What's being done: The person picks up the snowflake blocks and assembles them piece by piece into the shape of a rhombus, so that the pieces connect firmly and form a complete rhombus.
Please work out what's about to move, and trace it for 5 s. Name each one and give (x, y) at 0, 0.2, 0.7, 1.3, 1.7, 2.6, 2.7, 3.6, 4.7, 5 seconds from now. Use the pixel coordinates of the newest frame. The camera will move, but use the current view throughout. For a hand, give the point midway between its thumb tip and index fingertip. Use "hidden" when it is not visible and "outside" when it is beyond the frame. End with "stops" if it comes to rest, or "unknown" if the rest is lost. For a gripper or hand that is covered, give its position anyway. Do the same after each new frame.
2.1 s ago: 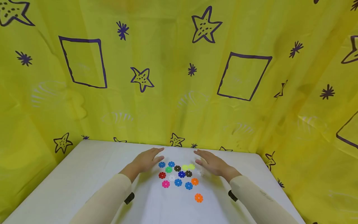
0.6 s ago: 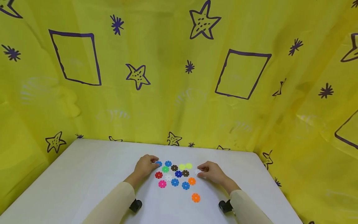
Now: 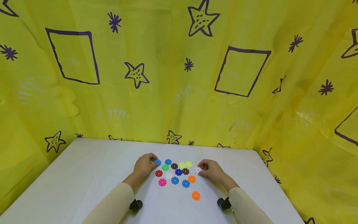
light blue snowflake block: (158, 162) (157, 162) (155, 164) (153, 172) (155, 183) (167, 197) (168, 197) (170, 200) stops
white snowflake block: (198, 170) (199, 170) (199, 172) (203, 179) (201, 186) (183, 199) (181, 200) (178, 198) (175, 198) (175, 198)
left hand: (160, 163) (159, 163) (157, 164) (155, 171) (158, 181) (171, 195) (172, 196) (175, 197) stops
right hand: (200, 171) (201, 171) (202, 172) (206, 178) (202, 186) (185, 200) (183, 200) (180, 199) stops

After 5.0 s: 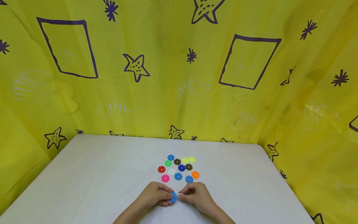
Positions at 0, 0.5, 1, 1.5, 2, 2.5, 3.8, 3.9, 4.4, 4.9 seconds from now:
orange snowflake block: (199, 192) (199, 192) (199, 192) (199, 192) (199, 192) (199, 192) (198, 192) (198, 192) (193, 193) (190, 194)
right hand: (181, 197) (179, 198) (180, 198) (182, 197) (192, 189) (202, 188) (201, 191) (200, 191) (195, 192) (192, 193)

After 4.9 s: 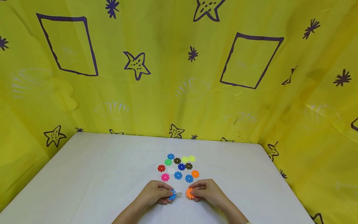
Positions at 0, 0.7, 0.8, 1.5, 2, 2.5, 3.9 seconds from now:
right hand: (192, 192) (189, 192) (189, 192) (187, 194) (186, 194) (187, 194) (199, 173)

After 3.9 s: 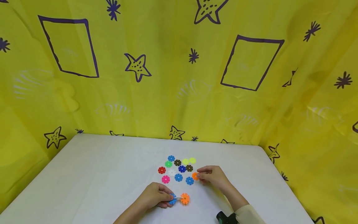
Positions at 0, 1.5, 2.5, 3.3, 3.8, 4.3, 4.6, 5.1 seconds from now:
orange snowflake block: (195, 176) (196, 176) (198, 180) (197, 187) (195, 191) (195, 193) (193, 194) (192, 195)
right hand: (199, 175) (199, 178) (202, 179) (200, 188) (197, 192) (197, 194) (196, 195) (195, 197)

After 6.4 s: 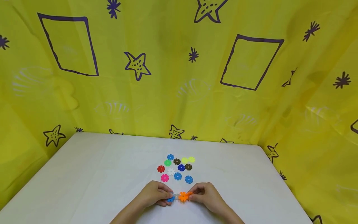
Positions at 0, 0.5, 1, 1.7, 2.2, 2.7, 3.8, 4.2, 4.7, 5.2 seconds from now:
light blue snowflake block: (171, 198) (172, 201) (174, 210) (174, 212) (175, 214) (175, 217) (176, 219) (176, 218) (179, 218) (174, 219)
white snowflake block: (177, 197) (178, 198) (179, 205) (179, 206) (179, 207) (179, 210) (180, 212) (180, 211) (180, 212) (175, 213)
orange snowflake block: (183, 197) (185, 195) (184, 199) (183, 200) (183, 201) (183, 204) (184, 204) (184, 204) (183, 202) (178, 205)
orange snowflake block: (189, 194) (190, 193) (189, 195) (187, 194) (187, 194) (187, 196) (190, 196) (188, 198) (187, 198) (181, 198)
left hand: (176, 196) (179, 197) (182, 202) (183, 204) (183, 206) (184, 208) (184, 210) (184, 209) (183, 200) (182, 199)
right hand: (190, 197) (191, 193) (191, 192) (189, 191) (189, 192) (189, 193) (190, 192) (189, 194) (187, 194) (189, 188)

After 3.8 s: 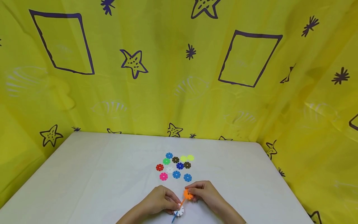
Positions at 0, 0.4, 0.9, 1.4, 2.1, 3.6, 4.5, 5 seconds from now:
light blue snowflake block: (175, 218) (174, 216) (178, 217) (173, 218) (171, 217) (167, 219) stops
white snowflake block: (179, 211) (179, 209) (179, 211) (174, 212) (173, 210) (170, 212) stops
orange snowflake block: (183, 203) (183, 202) (182, 201) (177, 204) (174, 203) stops
orange snowflake block: (189, 194) (187, 196) (186, 197) (179, 197) (177, 195) (177, 198) stops
light blue snowflake block: (187, 177) (187, 177) (187, 177) (187, 177) (187, 178) (185, 192) stops
left hand: (183, 208) (183, 207) (182, 199) (180, 197) stops
right hand: (189, 190) (187, 192) (185, 192) (187, 186) (190, 178) (187, 193) (185, 195) (184, 196)

